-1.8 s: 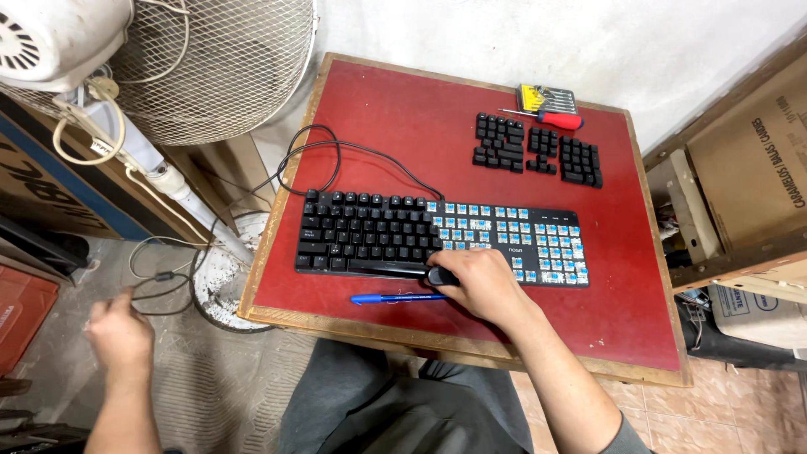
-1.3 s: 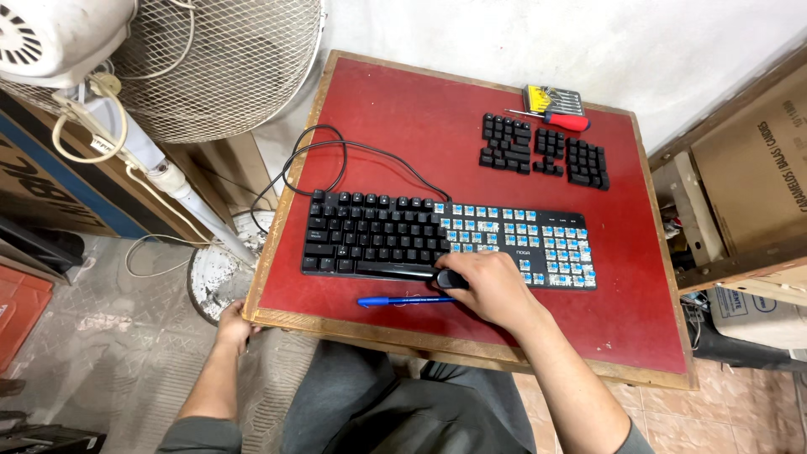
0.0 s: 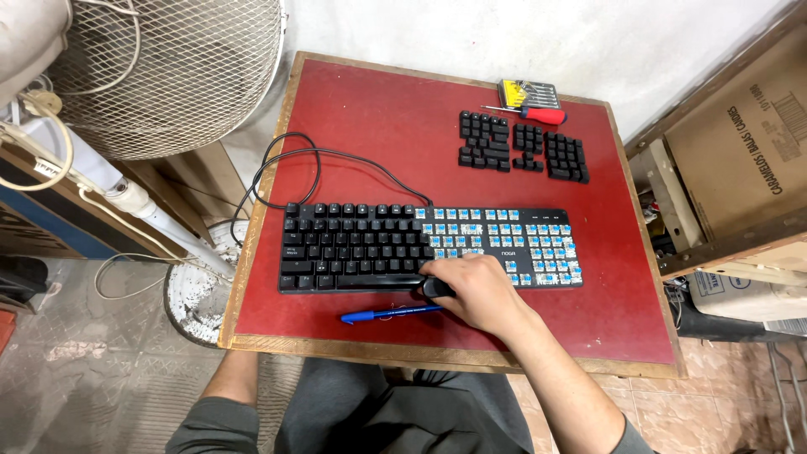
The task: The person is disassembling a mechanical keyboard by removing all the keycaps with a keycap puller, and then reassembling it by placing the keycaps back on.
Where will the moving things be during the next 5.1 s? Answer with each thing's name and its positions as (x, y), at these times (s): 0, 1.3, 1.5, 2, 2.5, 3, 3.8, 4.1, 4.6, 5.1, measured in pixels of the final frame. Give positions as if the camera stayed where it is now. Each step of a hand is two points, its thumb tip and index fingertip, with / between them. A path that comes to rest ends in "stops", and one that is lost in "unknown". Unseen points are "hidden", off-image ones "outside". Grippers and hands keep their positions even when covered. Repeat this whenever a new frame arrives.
black mechanical keyboard: (429, 247) (437, 250) (435, 246) (421, 257) (419, 265) (425, 271) (423, 275) (432, 271) (438, 263) (453, 260)
black keyboard cable: (275, 164) (335, 154) (335, 144) (312, 150) (288, 192) (282, 217) (361, 175) stops
black-handled wire keycap puller: (436, 288) (427, 284) (469, 246) (526, 225) (530, 239) (541, 250) (544, 256) (549, 257) (558, 253) (465, 308)
left hand: (255, 297)/(252, 286) (320, 171)/(309, 116) (314, 173)/(311, 125) (263, 175)/(270, 153) (227, 200)/(235, 186) (214, 226)/(225, 219) (256, 297)/(267, 209) (302, 306)/(299, 218) (313, 293)/(322, 218) (390, 302)/(387, 285)
right hand: (435, 295)/(423, 271) (426, 289)/(427, 274) (451, 259)/(452, 230) (512, 230)/(517, 208) (514, 248)/(531, 228) (523, 258)/(547, 247) (526, 260)/(545, 240) (531, 260)/(548, 239) (540, 254)/(559, 233) (460, 280)/(466, 290)

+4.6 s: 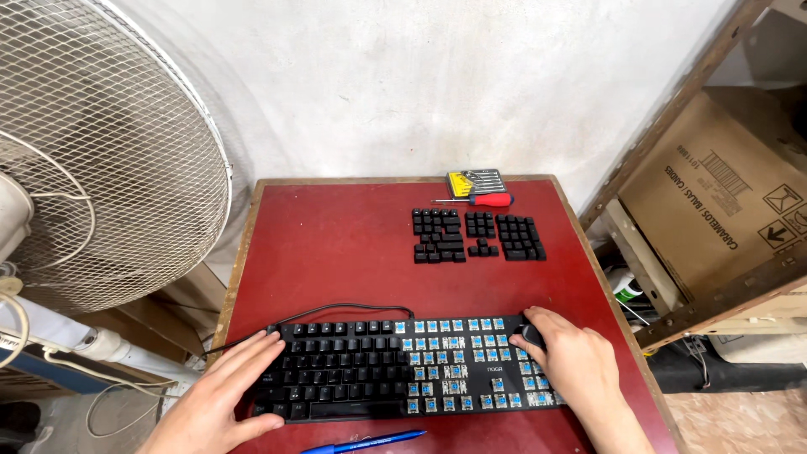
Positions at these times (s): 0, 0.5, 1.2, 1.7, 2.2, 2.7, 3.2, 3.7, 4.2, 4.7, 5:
black mechanical keyboard: (406, 368) (413, 370) (411, 368) (411, 368) (411, 368) (412, 367) (416, 344) (418, 333) stops
black-handled wire keycap puller: (532, 334) (430, 425) (406, 429) (401, 425) (397, 428) (401, 425) (408, 399) (409, 386) (401, 394) (397, 386) (397, 384)
long black spacebar keycap: (357, 409) (357, 409) (361, 417) (347, 416) (347, 416) (350, 412) (360, 383) (363, 369) stops
left hand: (280, 422)/(282, 341) (358, 423)/(351, 406) (361, 405)/(346, 416) (325, 418)/(323, 398) (320, 405)/(316, 409) (327, 407)/(318, 403) (334, 383)/(328, 379) (336, 367)/(328, 370) (331, 371)/(327, 366) stops
right hand: (513, 339)/(530, 312) (421, 392)/(428, 403) (382, 414)/(385, 387) (381, 413)/(383, 399) (377, 410)/(384, 400) (380, 401)/(386, 389) (388, 379)/(390, 363) (391, 366)/(393, 350) (382, 377)/(384, 355) (394, 361)/(392, 355) (385, 367)/(392, 354)

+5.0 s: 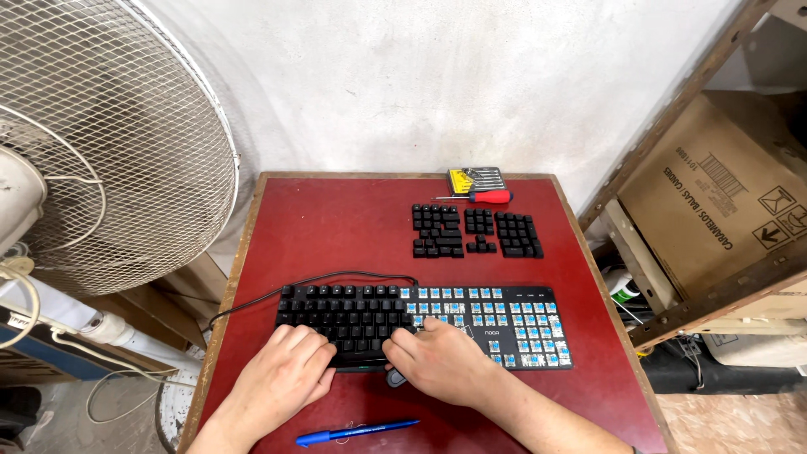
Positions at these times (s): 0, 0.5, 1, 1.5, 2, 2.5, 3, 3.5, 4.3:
black-handled wire keycap puller: (396, 376) (398, 377) (423, 340) (444, 321) (437, 312) (433, 318) (431, 347) (450, 350) (394, 365)
long black spacebar keycap: (361, 359) (362, 361) (374, 327) (386, 311) (399, 303) (399, 308) (380, 285) (370, 249) (376, 248)
blue keyboard switch: hidden hidden hidden (386, 319) (411, 312) (407, 317) (406, 337) (428, 339) (373, 358)
left hand: (330, 363)/(328, 353) (331, 358)/(323, 363) (341, 339)/(343, 327) (355, 325)/(364, 313) (379, 323)/(383, 310) (386, 345)/(383, 318) (367, 303)/(366, 286) (356, 253)/(356, 244) (355, 261)/(357, 245)
right hand: (385, 359)/(392, 347) (393, 361)/(398, 358) (404, 339)/(410, 310) (430, 308)/(430, 302) (403, 316)/(415, 321) (402, 317)/(410, 319) (403, 343)/(407, 335) (430, 348)/(428, 336) (391, 364)/(377, 355)

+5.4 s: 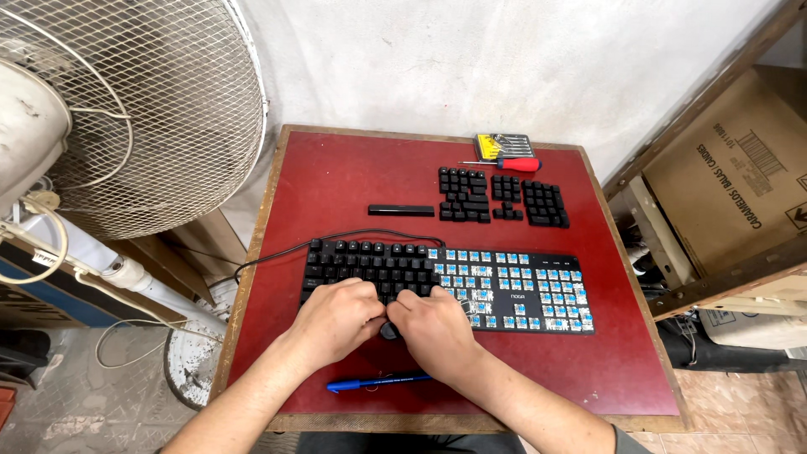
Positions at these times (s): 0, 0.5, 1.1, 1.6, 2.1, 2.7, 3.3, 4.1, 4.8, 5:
black-handled wire keycap puller: (390, 330) (398, 325) (399, 323) (399, 322) (400, 320) (402, 317) (406, 313) (442, 295) (513, 257) (524, 249)
left hand: (382, 318)/(366, 324) (386, 319)/(366, 321) (383, 317)/(369, 328) (378, 317)/(369, 324) (380, 322)/(372, 324) (384, 318)/(377, 321) (370, 297)/(370, 298) (394, 318)/(390, 319) (392, 312)/(384, 318) (390, 317)/(379, 324)
right hand: (419, 315)/(407, 326) (421, 308)/(405, 318) (410, 319)/(401, 317) (410, 316)/(398, 315) (404, 322)/(403, 315) (405, 324)/(400, 315) (407, 319)/(402, 314) (425, 292)/(425, 293) (483, 247)/(472, 254) (532, 230)/(498, 236)

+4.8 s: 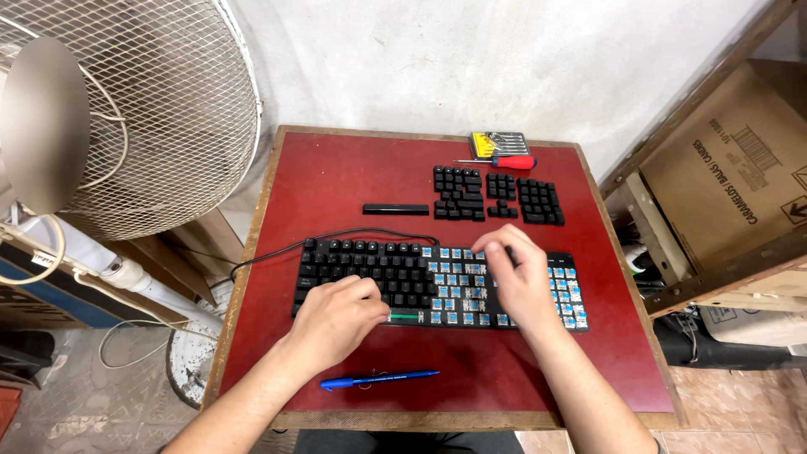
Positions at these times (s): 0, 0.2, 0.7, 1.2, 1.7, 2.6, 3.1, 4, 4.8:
black-handled wire keycap puller: (507, 256) (518, 249) (465, 276) (444, 284) (450, 279) (446, 293) (457, 280) (479, 259) (522, 248)
small black keycap: hidden hidden hidden hidden hidden hidden (426, 299) (428, 284) (412, 286)
left hand: (387, 312)/(380, 318) (386, 317)/(375, 324) (415, 302)/(404, 309) (417, 314)/(419, 294) (417, 313)/(418, 294) (422, 306)/(421, 293) (427, 308)/(423, 297) (421, 307)/(422, 288) (416, 291)/(415, 293)
right hand: (477, 246)/(466, 254) (525, 229)/(492, 235) (460, 258)/(448, 279) (429, 266)/(437, 288) (428, 271)/(441, 290) (426, 282)/(437, 302) (442, 265)/(444, 289) (475, 238)/(461, 260) (523, 224)/(500, 246)

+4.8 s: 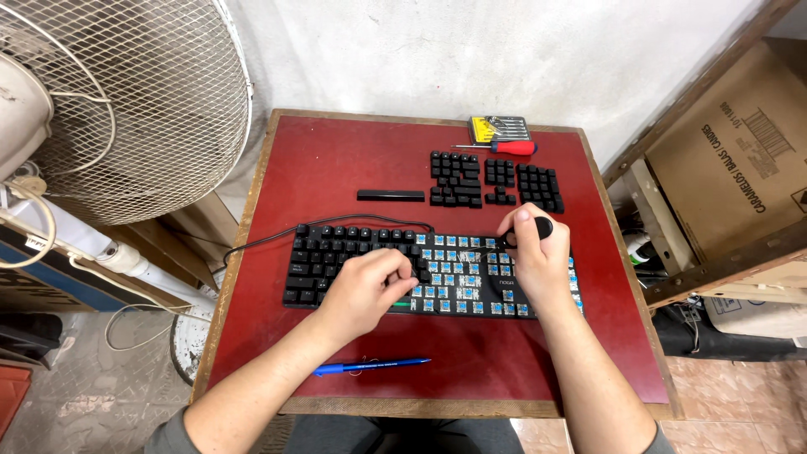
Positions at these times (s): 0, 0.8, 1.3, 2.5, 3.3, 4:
small black keycap: (406, 272) (416, 174) (419, 177) (425, 190) stops
left hand: (411, 277)/(410, 279) (415, 180)/(420, 168) (417, 186)/(424, 174) (421, 177)/(426, 176) (439, 293)/(440, 296) (440, 280)/(441, 282)

